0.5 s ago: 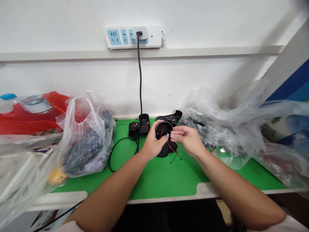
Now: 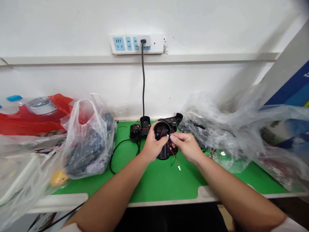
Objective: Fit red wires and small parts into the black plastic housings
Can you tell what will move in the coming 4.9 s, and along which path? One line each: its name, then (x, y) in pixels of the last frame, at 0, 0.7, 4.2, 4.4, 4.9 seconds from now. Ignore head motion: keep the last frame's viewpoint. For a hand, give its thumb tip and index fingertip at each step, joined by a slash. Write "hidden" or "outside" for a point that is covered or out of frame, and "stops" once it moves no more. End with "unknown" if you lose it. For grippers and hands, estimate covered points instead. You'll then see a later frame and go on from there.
black plastic housing with red wires: hidden hidden (162, 139) (164, 135) (156, 126)
left hand: (168, 137)/(161, 123) (167, 140)/(163, 126) outside (165, 156)/(163, 147) (158, 125)/(154, 120)
right hand: (171, 138)/(169, 142) (169, 145)/(165, 144) (170, 143)/(169, 131) (174, 140)/(173, 129) (172, 133)/(173, 136)

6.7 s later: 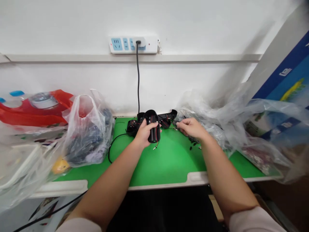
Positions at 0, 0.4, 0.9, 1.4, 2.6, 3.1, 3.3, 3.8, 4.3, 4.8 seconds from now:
black plastic housing with red wires: (153, 126) (157, 132) (156, 132) (158, 132) (159, 133) (159, 134) (157, 133) (157, 134) (158, 134) (163, 140)
left hand: (159, 123)/(155, 120) (163, 128)/(159, 123) (161, 128)/(157, 124) (163, 129)/(158, 122) (165, 131)/(159, 118) (164, 131)/(158, 118) (164, 131)/(157, 118) (162, 131)/(157, 119) (162, 131)/(158, 119) (171, 138)/(169, 126)
right hand: (177, 126)/(181, 133) (191, 149)/(194, 147) (185, 145)/(182, 144) (169, 130)/(168, 129) (167, 130)/(167, 130) (166, 131)/(166, 130) (164, 130)/(164, 135) (163, 135)/(160, 139) (163, 136)/(158, 138) (170, 126)/(166, 119)

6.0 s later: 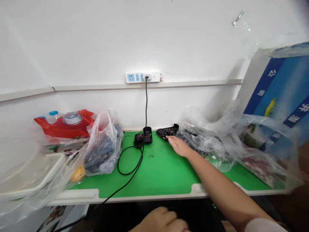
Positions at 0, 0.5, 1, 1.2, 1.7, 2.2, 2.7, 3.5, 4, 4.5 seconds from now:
black plastic housing with red wires: (165, 133) (168, 134) (162, 149) (161, 156) (177, 148) (162, 133) (157, 134) (158, 139) stops
right hand: (169, 140)/(165, 138) (179, 135)/(179, 133) (175, 142)/(173, 142) (172, 147)/(169, 147) (176, 142)/(171, 140) (171, 138)/(169, 141) (173, 137)/(174, 136) (182, 130)/(180, 136) (174, 146)/(172, 145) (188, 140)/(188, 143)

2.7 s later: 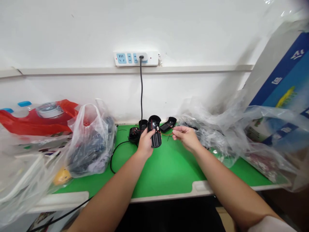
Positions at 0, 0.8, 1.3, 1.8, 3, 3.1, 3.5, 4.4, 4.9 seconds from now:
black plastic housing with red wires: (154, 131) (158, 138) (158, 134) (157, 135) (156, 140) (156, 139) (158, 139) (162, 142) (160, 141)
left hand: (157, 130)/(156, 128) (161, 134)/(157, 130) (160, 133)/(157, 127) (158, 133)/(158, 130) (161, 134)/(157, 131) (162, 134)/(157, 131) (163, 134)/(157, 130) (166, 138)/(161, 128) (166, 138)/(161, 129)
right hand: (173, 132)/(174, 130) (183, 124)/(180, 131) (173, 142)/(171, 141) (188, 135)/(188, 138) (168, 133)/(166, 130) (168, 134)/(166, 131) (169, 135)/(168, 131) (168, 136)/(166, 137) (168, 139)/(167, 136)

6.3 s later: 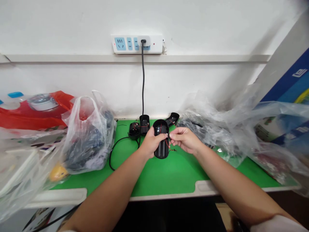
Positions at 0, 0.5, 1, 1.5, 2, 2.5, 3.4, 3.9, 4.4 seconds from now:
black plastic housing with red wires: (161, 139) (160, 138) (161, 139) (162, 140) (167, 145) (171, 135) hidden hidden hidden
black plastic housing with red wires: (172, 119) (172, 119) (172, 119) (172, 119) (172, 119) (172, 119) (167, 121) (162, 119) (159, 136)
left hand: (168, 134)/(162, 129) (167, 134)/(162, 127) (166, 135)/(162, 128) (167, 136)/(162, 128) (174, 142)/(172, 135) (178, 143)/(176, 129) unknown
right hand: (171, 136)/(171, 136) (167, 136)/(168, 140) (167, 139)/(164, 144) (168, 141)/(164, 143) (175, 131)/(168, 123) (172, 134)/(173, 120) (170, 111)/(173, 118) (172, 105)/(168, 112) (172, 124)/(161, 120)

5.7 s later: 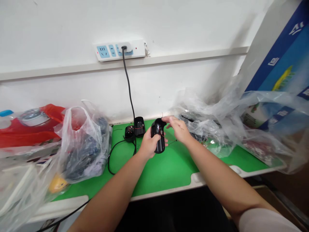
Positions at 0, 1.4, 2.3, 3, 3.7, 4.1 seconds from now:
black plastic housing with red wires: (158, 135) (154, 140) stops
left hand: (163, 136)/(160, 128) (159, 134)/(156, 129) (159, 134)/(154, 126) stops
right hand: (171, 119)/(162, 121) (168, 128)/(168, 124) (166, 133)/(163, 128) (163, 135)/(163, 134) (159, 136)/(164, 145) (161, 140)/(160, 146)

